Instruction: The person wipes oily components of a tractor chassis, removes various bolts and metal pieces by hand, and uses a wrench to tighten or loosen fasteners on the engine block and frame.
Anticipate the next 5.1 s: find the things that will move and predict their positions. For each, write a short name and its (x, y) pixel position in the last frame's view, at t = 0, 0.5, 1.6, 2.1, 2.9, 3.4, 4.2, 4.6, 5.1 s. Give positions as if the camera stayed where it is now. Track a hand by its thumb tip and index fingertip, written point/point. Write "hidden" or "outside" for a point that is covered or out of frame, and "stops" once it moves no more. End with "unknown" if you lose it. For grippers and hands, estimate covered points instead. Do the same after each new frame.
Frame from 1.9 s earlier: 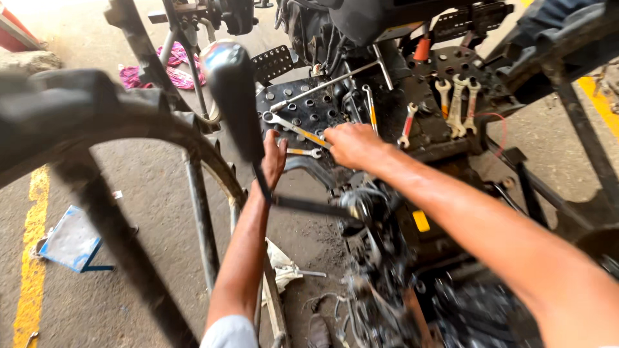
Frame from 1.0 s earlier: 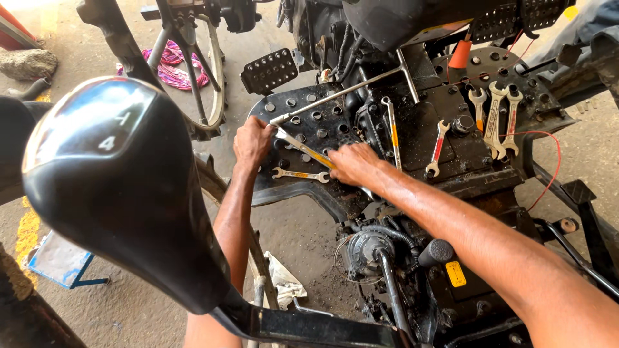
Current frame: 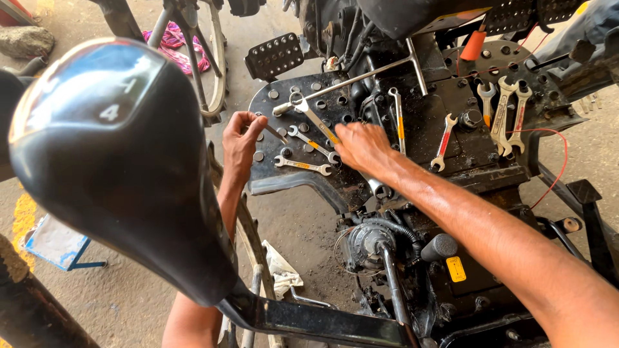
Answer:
long ring spanner with yellow band: (337, 143) (322, 158) stops
small open-end spanner with yellow band: (314, 145) (300, 137) (293, 138) hidden hidden hidden hidden hidden hidden
T-handle socket wrench: (343, 84) (343, 84) (343, 84) (343, 84) (343, 84) (310, 92) (313, 129) (320, 120) (325, 114)
long brass-coloured bolt: (275, 132) (261, 159) (262, 167) (263, 177) (265, 177) (267, 181) (263, 170) (264, 165) (264, 173)
left hand: (263, 118)/(258, 122) (275, 127)/(273, 141) (272, 137)/(263, 138) (247, 143)/(254, 145) (246, 140)/(255, 147) (252, 142)/(259, 150) (236, 139)/(243, 143) (237, 135)/(242, 137) (238, 137)/(243, 143)
right hand: (340, 142)/(347, 143) (308, 148)/(312, 145) (302, 139)/(303, 137) (288, 151)/(288, 147) (285, 152)/(285, 145) (337, 82)/(334, 74) (347, 117)/(342, 110) (363, 121)/(358, 112) (325, 109)/(319, 99)

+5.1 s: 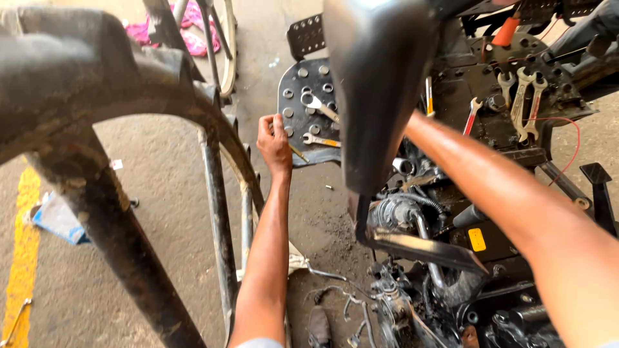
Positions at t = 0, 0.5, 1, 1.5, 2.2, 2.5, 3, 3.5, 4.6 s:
T-handle socket wrench: (363, 101) (366, 98) (373, 78) (373, 78) (373, 78) (373, 78) hidden hidden hidden
long brass-coloured bolt: (297, 153) (296, 165) (294, 181) (354, 276) outside outside outside hidden hidden
left hand: (277, 115)/(279, 121) (277, 115)/(279, 120) (269, 150)/(280, 141) outside outside outside outside outside outside
right hand: (362, 97)/(356, 87) (368, 103)/(362, 93) (477, 184)/(459, 169) outside outside outside outside outside outside

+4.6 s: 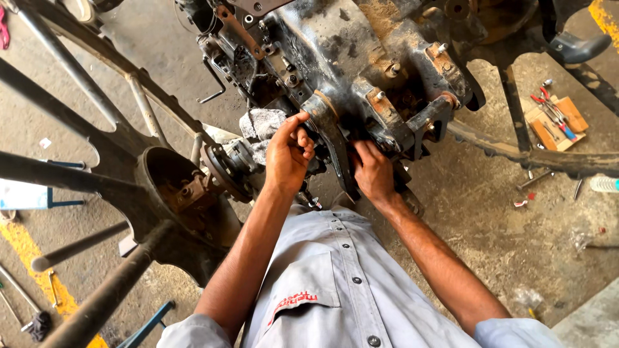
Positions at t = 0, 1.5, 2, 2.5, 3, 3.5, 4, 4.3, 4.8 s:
long brass-coloured bolt: hidden hidden hidden (477, 152) (451, 87) (434, 47) hidden hidden hidden
grey-white rag: (261, 131) (280, 137) (313, 111) (451, 121) (446, 148) (434, 162) (438, 161) (437, 163) (440, 170)
left hand: (292, 119)/(305, 116) (282, 128)/(275, 126) (268, 119)/(291, 134) (414, 132)/(425, 112) (415, 139)/(430, 126) (403, 160)/(412, 146) (407, 158)/(416, 145) (406, 159)/(415, 146) (409, 165)/(419, 152)
right hand: (353, 153)/(353, 144) (372, 148)/(363, 145) (354, 177)/(355, 177) (489, 160)/(477, 152) (453, 77)/(456, 65) (423, 69)/(419, 69) (423, 73)/(423, 75) stops

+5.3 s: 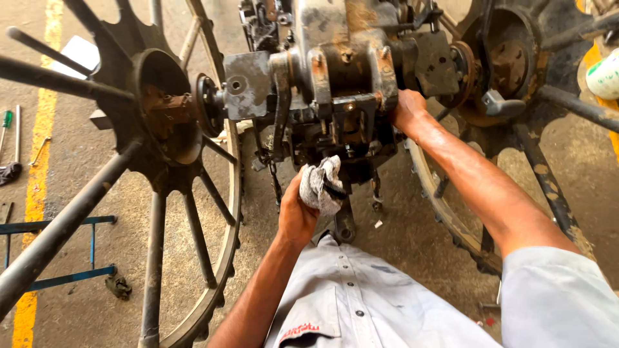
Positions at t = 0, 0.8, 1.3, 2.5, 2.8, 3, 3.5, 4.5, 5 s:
grey-white rag: (322, 186) (288, 280) outside outside outside outside outside outside outside
left hand: (299, 172)/(313, 167) (261, 276)/(274, 266) outside outside outside outside outside outside outside
right hand: (391, 109)/(393, 106) (387, 115)/(387, 113) (372, 181)/(365, 177) outside outside outside outside (79, 32)/(92, 32) (159, 47)/(161, 52)

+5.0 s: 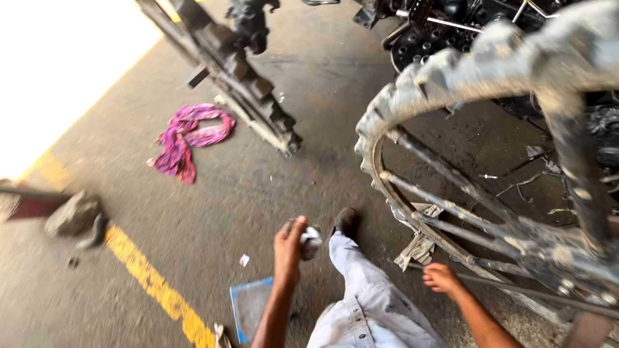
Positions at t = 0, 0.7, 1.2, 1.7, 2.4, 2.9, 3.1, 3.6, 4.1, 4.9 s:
grey-white rag: (309, 242) (341, 186) (366, 172) (366, 165) (357, 188) (371, 219) (380, 238) (422, 329) outside outside
small silver socket: hidden (384, 125) (384, 125) hidden hidden hidden hidden hidden hidden outside
left hand: (300, 220)/(306, 226) (342, 176)/(338, 176) (369, 162)/(365, 164) (384, 164)/(384, 165) (359, 179)/(360, 180) (352, 205)/(353, 204) (375, 222)/(381, 219) (424, 326)/(442, 325) outside outside
right hand: (419, 265)/(417, 266) (421, 190)/(421, 188) (420, 180)/(418, 178) (420, 167)/(418, 166) (392, 161)/(388, 158) (405, 174)/(395, 167) (415, 188)/(405, 177) (442, 263)/(435, 243) outside outside

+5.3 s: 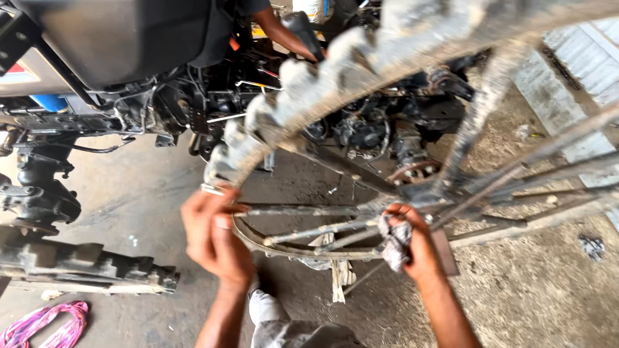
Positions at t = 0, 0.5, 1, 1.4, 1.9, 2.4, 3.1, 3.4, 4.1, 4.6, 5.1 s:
grey-white rag: (395, 240) (362, 178) (347, 194) (356, 202) (359, 195) (351, 199) (356, 192) (355, 182) (368, 164) (392, 247) outside
small silver socket: (212, 189) (191, 159) hidden hidden hidden hidden hidden hidden (177, 116) (384, 186) hidden
left hand: (220, 217)/(230, 194) (187, 168)/(201, 170) (256, 166)/(265, 174) (304, 174)/(309, 180) (324, 172)/(327, 182) (326, 162)/(327, 172) (327, 169)/(328, 180) (312, 164)/(316, 169) (163, 142)/(171, 129) (391, 194)/(407, 185) outside
right hand: (395, 218)/(391, 210) (361, 167)/(354, 159) (339, 183)/(331, 176) (342, 182)/(337, 178) (358, 170)/(353, 172) (352, 174)/(352, 173) (356, 165)/(352, 168) (352, 155)/(349, 158) (369, 132)/(362, 128) (430, 244)/(420, 228) outside

